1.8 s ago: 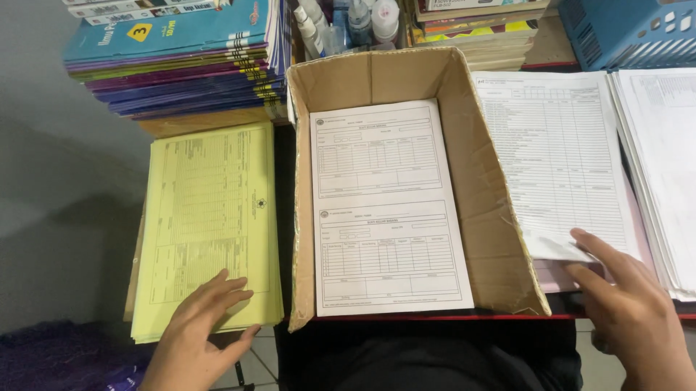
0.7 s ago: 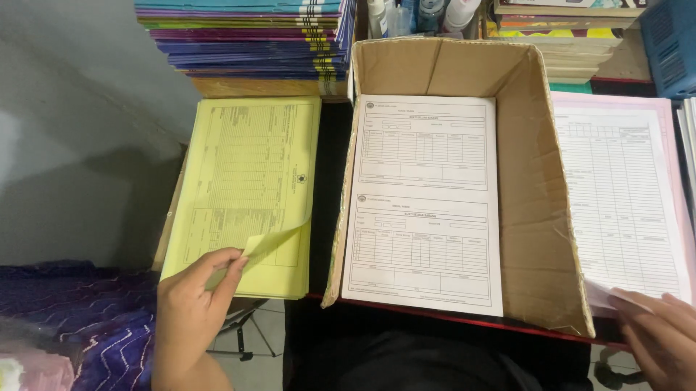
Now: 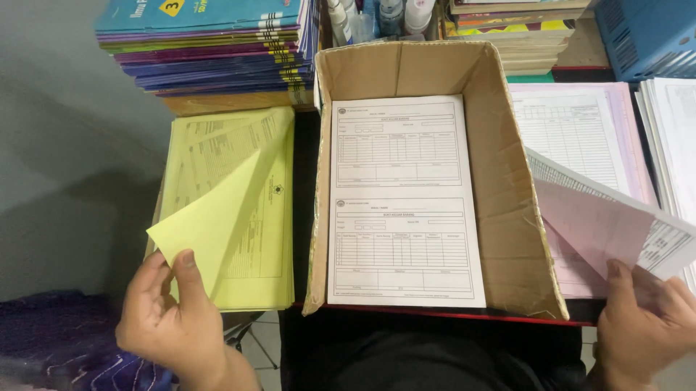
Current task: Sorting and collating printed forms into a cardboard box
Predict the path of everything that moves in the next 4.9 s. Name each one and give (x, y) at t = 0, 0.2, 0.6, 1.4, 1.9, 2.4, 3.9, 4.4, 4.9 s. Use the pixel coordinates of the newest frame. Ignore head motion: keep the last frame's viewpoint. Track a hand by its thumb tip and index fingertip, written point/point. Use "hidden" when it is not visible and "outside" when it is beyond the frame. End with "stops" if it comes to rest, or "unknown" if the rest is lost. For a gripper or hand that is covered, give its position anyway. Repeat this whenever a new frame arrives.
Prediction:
yellow form with emblem: (226, 206) (226, 201) (373, 210) (401, 210) (396, 202) (324, 275) hidden hidden hidden
white checklist form: (582, 179) (575, 178) (581, 174) (578, 179) (648, 128) (413, 175) (406, 199) stops
pink form: (593, 223) (578, 233) (573, 242) (578, 254) (606, 166) (423, 200) hidden hidden hidden
faintly printed white form: (674, 163) (674, 163) (674, 163) (674, 163) (674, 163) (674, 163) (674, 163) outside outside
left hand: (182, 253)/(163, 253) (219, 283)/(196, 286) (468, 289)/(464, 294) (436, 345)/(465, 311) (415, 310)/(437, 273) outside/(386, 373) (345, 279)/(325, 232) (337, 287)/(312, 234) (343, 288)/(316, 231)
right hand: (616, 257)/(628, 265) (601, 255)/(618, 258) (597, 253)/(609, 260) (582, 271)/(571, 254) (683, 282)/(663, 249) (435, 316)/(432, 300) (521, 319)/(516, 256) unknown

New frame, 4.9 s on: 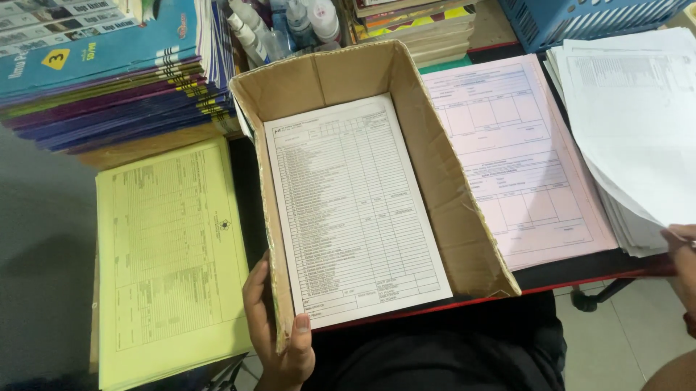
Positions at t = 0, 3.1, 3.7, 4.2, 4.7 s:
faintly printed white form: (636, 128) (512, 159) (505, 168) (510, 159) (509, 179)
left hand: (301, 318)/(264, 264) (308, 324)/(275, 264) (312, 341)/(273, 262) (256, 390)/(200, 292) (234, 369)/(220, 321)
right hand: (667, 241)/(664, 227) (620, 231)/(623, 200) (552, 274)/(526, 252) (525, 268)/(520, 238) (569, 270)/(543, 247)

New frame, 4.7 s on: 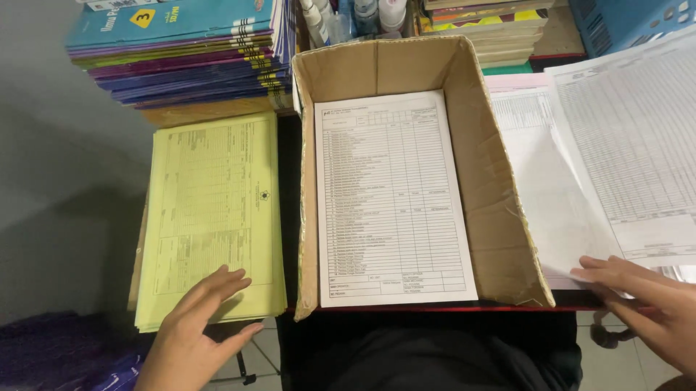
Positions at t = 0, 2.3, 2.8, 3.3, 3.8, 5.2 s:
faintly printed white form: (549, 190) (549, 190) (549, 190) (549, 190) (566, 193) (564, 178)
pink form: (517, 81) (517, 81) (517, 81) (517, 81) (517, 81) (624, 167)
white form with dense grid: (636, 152) hidden hidden (692, 164) (657, 167) (657, 167)
left hand: (259, 331)/(253, 284) (256, 310)/(249, 274) (255, 308)/(249, 273) (257, 315)/(248, 276) (258, 325)/(259, 297) (234, 305)/(236, 290)

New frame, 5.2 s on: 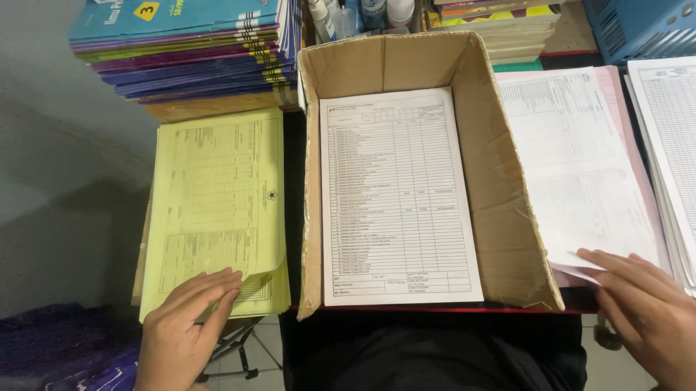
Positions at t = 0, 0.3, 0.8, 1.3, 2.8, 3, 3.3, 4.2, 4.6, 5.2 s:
faintly printed white form: (571, 174) (568, 166) (572, 156) (574, 159) (622, 136) (599, 165) (426, 188) (392, 195) stops
yellow form with emblem: (217, 209) (216, 208) (217, 203) (236, 210) (392, 201) (389, 200) (389, 200) hidden hidden hidden
pink form: (633, 163) (576, 238) (587, 218) (564, 228) (585, 182) (553, 234) hidden hidden hidden hidden
left hand: (236, 297)/(239, 282) (238, 295)/(240, 280) (201, 272)/(187, 271) (300, 305)/(279, 313) (407, 311)/(420, 258) (417, 335)/(428, 281) outside (253, 361)/(260, 288) (278, 348)/(276, 269) (273, 355)/(281, 243)
right hand: (600, 288)/(588, 282) (602, 261)/(600, 266) (604, 248)/(608, 277) (587, 240)/(593, 263) (689, 260)/(651, 248) (616, 306)/(624, 262) (471, 342)/(470, 343) (409, 311)/(372, 261) (410, 301)/(375, 256) (561, 302)/(574, 225)

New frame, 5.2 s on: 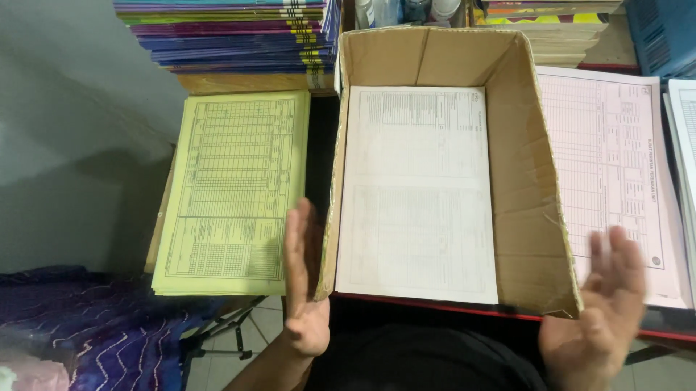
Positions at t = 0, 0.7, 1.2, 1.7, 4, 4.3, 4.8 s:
white form with dense grid: (685, 152) (685, 152) (685, 152) outside (663, 184) (658, 175) (642, 171)
left hand: (292, 331)/(305, 223) (390, 302)/(304, 251) (387, 293)/(290, 280) (394, 301)/(305, 266) (390, 304)/(312, 248) stops
right hand: (584, 314)/(601, 239) (599, 322)/(586, 252) (607, 318)/(601, 253) (680, 256)/outside outside (653, 213)/(683, 172) (633, 283)/(637, 248)

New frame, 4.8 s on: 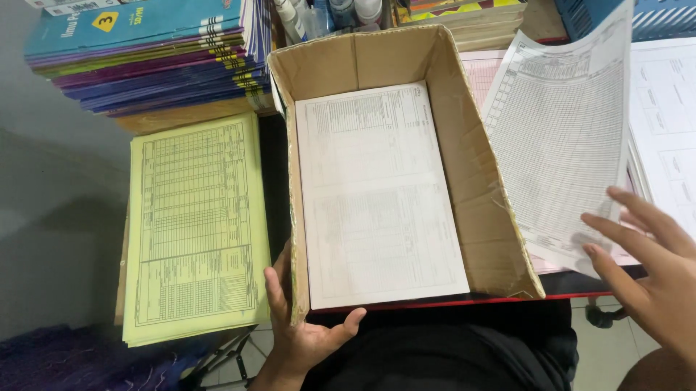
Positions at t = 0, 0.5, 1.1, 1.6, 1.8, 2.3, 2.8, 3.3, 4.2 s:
white form with dense grid: (560, 147) (553, 152) (575, 135) (568, 140) (573, 132) (571, 154) (574, 135) (567, 144) (550, 131)
yellow form with dense tables: (197, 226) (197, 226) (197, 226) (197, 226) (197, 226) (197, 226) (197, 225) (194, 235) (243, 214)
pink form with wide table: (481, 87) (481, 87) (481, 87) (481, 87) (481, 87) (481, 87) (546, 202) (538, 234) (526, 236)
left hand: (361, 312)/(266, 271) (360, 311)/(267, 269) (359, 311)/(268, 268) (337, 358)/(231, 277) (267, 341)/(209, 279) (248, 336)/(237, 293) (236, 331)/(237, 303) (225, 340)/(224, 313) (365, 309)/(372, 302)
right hand: (593, 250)/(591, 215) (581, 277)/(586, 216) (607, 224)/(588, 197) (595, 256)/(565, 254) (596, 252)/(561, 242) (563, 277)/(548, 255) (590, 228)/(604, 224) (559, 235)/(562, 249) (556, 227)/(544, 230)

